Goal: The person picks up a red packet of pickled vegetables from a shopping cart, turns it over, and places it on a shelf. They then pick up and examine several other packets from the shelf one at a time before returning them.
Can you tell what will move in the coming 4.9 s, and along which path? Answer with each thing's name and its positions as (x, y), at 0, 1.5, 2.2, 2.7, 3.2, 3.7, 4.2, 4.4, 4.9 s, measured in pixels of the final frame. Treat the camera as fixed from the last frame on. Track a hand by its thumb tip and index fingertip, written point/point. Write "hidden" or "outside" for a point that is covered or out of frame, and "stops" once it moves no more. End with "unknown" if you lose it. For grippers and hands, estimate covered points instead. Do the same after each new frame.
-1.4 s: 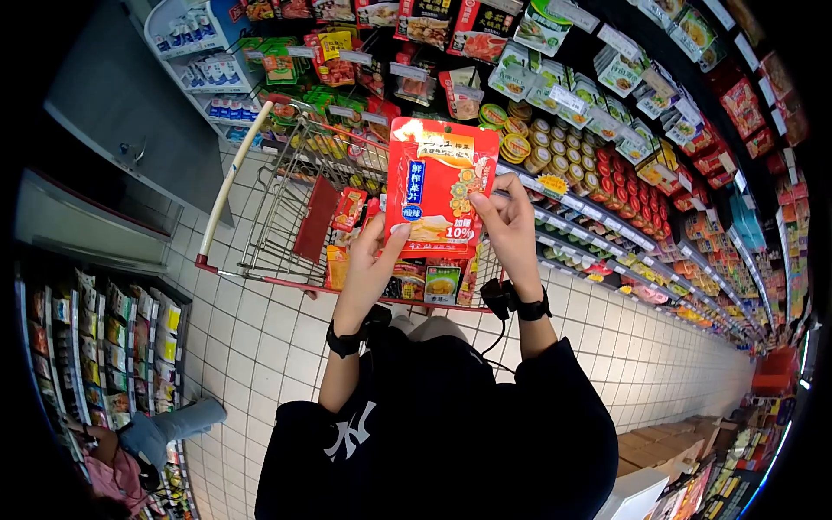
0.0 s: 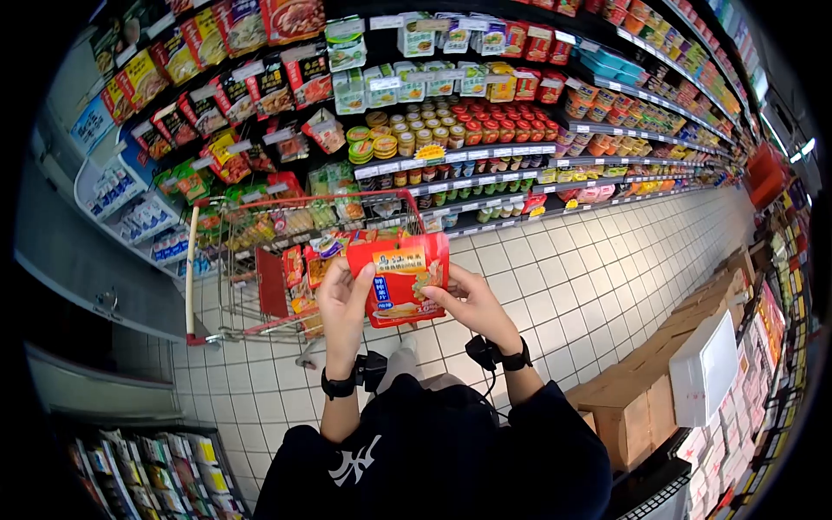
red pickled vegetable packet: (400, 278) (491, 144) (613, 124) (645, 137) (629, 139) (618, 118) (601, 92) (597, 90) (608, 78)
left hand: (370, 264)/(369, 262) (492, 134)/(493, 134) (602, 105)/(603, 109) (633, 134)/(633, 133) (620, 132)/(618, 132) (612, 124)/(607, 118) (596, 97)/(592, 92) (593, 94)/(587, 89) (608, 84)/(602, 81)
right hand: (426, 288)/(425, 273) (508, 143)/(504, 145) (627, 134)/(621, 132) (658, 145)/(652, 144) (639, 156)/(633, 154) (630, 128)/(626, 129) (611, 101)/(607, 101) (607, 97)/(604, 97) (619, 85)/(615, 84)

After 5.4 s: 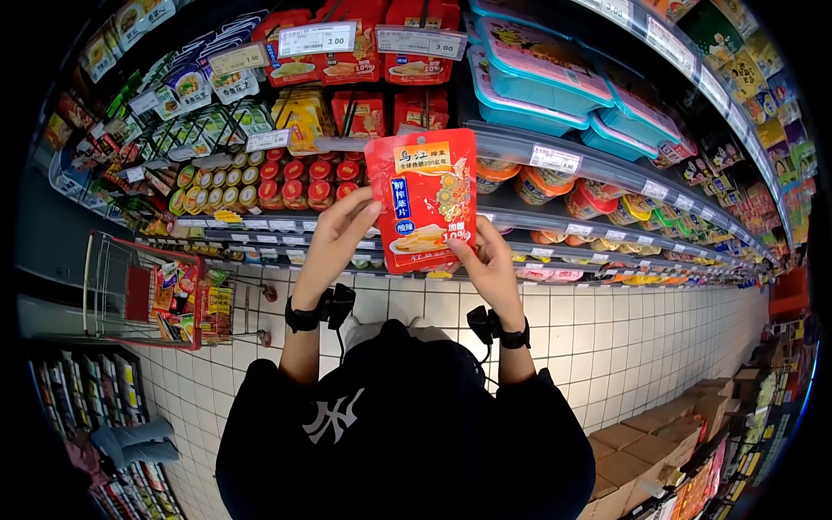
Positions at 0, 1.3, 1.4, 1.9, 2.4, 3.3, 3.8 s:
red pickled vegetable packet: (422, 200) (420, 100) (421, 97) (422, 91) (423, 89) (421, 64) (427, 57)
left hand: (378, 202)/(386, 186) (404, 43)/(408, 38) (403, 41)/(407, 35) (405, 32)/(408, 19) (410, 24)/(415, 17) (387, 59)/(385, 51) (388, 60)/(388, 55)
right hand: (452, 236)/(452, 219) (432, 108)/(435, 101) (432, 102)/(435, 96) (422, 99)/(428, 90) (424, 93)/(428, 89) (419, 71)/(432, 63) (413, 83)/(441, 64)

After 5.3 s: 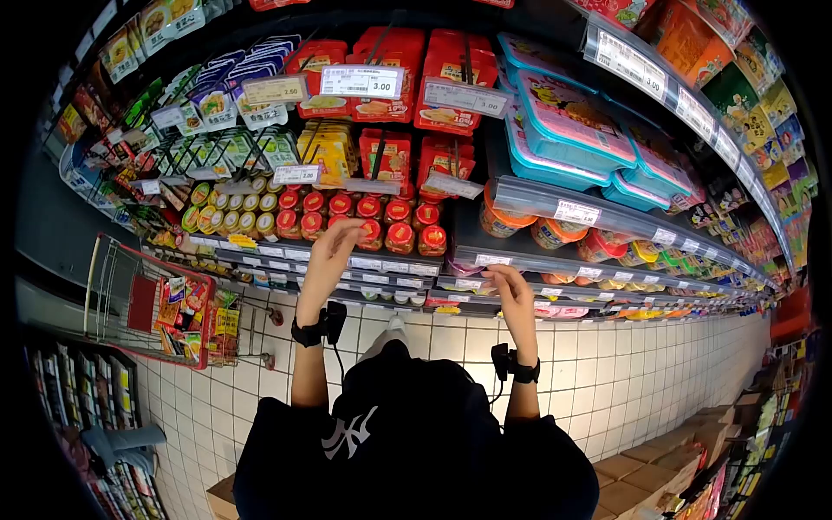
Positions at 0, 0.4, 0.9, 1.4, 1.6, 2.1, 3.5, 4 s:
left hand: (356, 231)/(363, 221) (291, 371)/(295, 366) (247, 432)/(255, 432) (193, 463)/(197, 462) (179, 467)/(182, 466) (162, 458)/(166, 459) (111, 363)/(115, 364) (109, 334)/(110, 333)
right hand: (498, 274)/(490, 266) (468, 331)/(464, 322) (416, 366)/(419, 351) (300, 405)/(297, 393) (265, 415)/(261, 403) (222, 409)/(218, 401) (173, 343)/(176, 338) (156, 319)/(159, 318)

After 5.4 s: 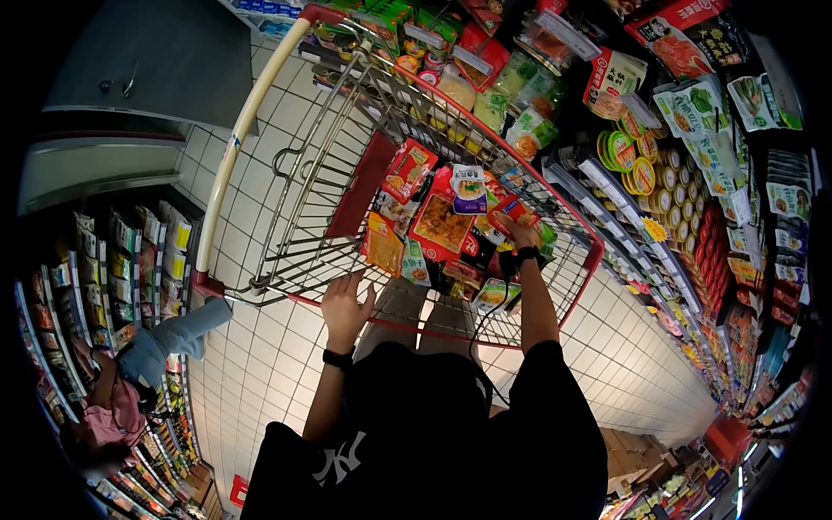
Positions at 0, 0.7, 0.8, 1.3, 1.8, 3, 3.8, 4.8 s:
red pickled vegetable packet: (512, 214) (529, 237) (529, 242) (527, 252) (535, 267) (584, 388) (587, 469) (542, 517)
red pickled vegetable packet: (408, 169) (411, 169) (410, 169) (408, 165) (406, 162) (452, 245) stops
left hand: (368, 283)/(363, 272) (412, 205)/(403, 197) (413, 202)/(402, 189) (417, 181)/(401, 155) (408, 183)/(405, 171) (480, 261)/(473, 254) (530, 462)/(537, 444) outside
right hand: (504, 216)/(511, 219) (533, 246)/(541, 238) (534, 253)/(542, 245) (534, 269)/(543, 268) (542, 286)/(551, 285) (585, 406)/(600, 394) (583, 488)/(600, 473) outside

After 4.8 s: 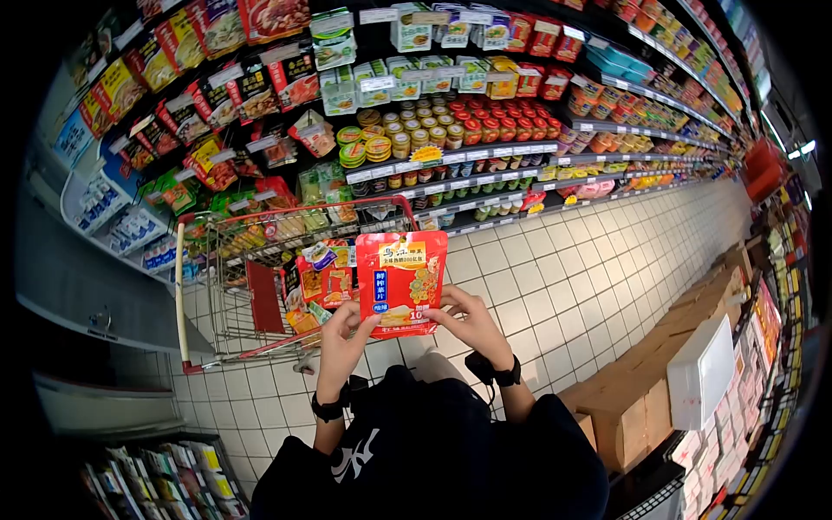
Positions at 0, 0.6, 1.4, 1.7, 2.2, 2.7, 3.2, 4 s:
red pickled vegetable packet: (400, 282) (441, 258) (574, 227) (612, 225) (627, 200) (606, 139) (566, 113) (558, 91)
left hand: (375, 315)/(372, 311) (401, 293)/(404, 280) (570, 221)/(559, 201) (613, 214)/(602, 197) (629, 187)/(620, 175) (600, 127)/(595, 120) (561, 106)/(556, 104) (552, 96)/(549, 97)
right hand: (429, 311)/(429, 293) (462, 295)/(464, 283) (593, 248)/(588, 242) (624, 245)/(618, 237) (637, 223)/(632, 217) (619, 159)/(615, 156) (577, 122)/(573, 124) (563, 84)/(560, 86)

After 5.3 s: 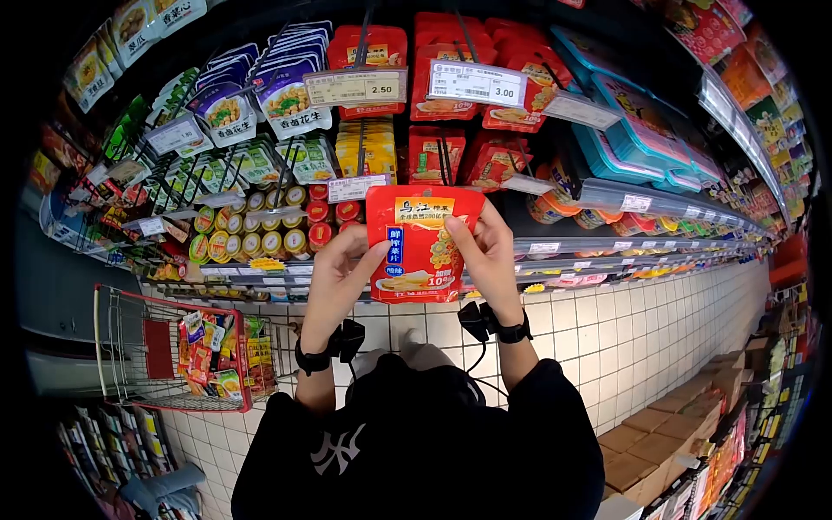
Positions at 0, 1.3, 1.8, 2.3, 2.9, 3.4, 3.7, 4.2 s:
red pickled vegetable packet: (420, 244) (512, 276) (562, 174) (578, 142) (585, 123) (587, 118) stops
left hand: (385, 243)/(388, 234) (519, 230)/(518, 222) (570, 134)/(564, 130) (563, 107)/(561, 96) (578, 98)/(576, 87) (586, 96)/(581, 86) (584, 93)/(579, 85) (579, 88)/(574, 83)
right hand: (451, 218)/(447, 199) (544, 245)/(536, 229) (585, 150)/(574, 144) (610, 124)/(599, 118) (601, 116)/(601, 109) (602, 115)/(604, 107) (598, 113)/(600, 105) (596, 112)/(599, 104)

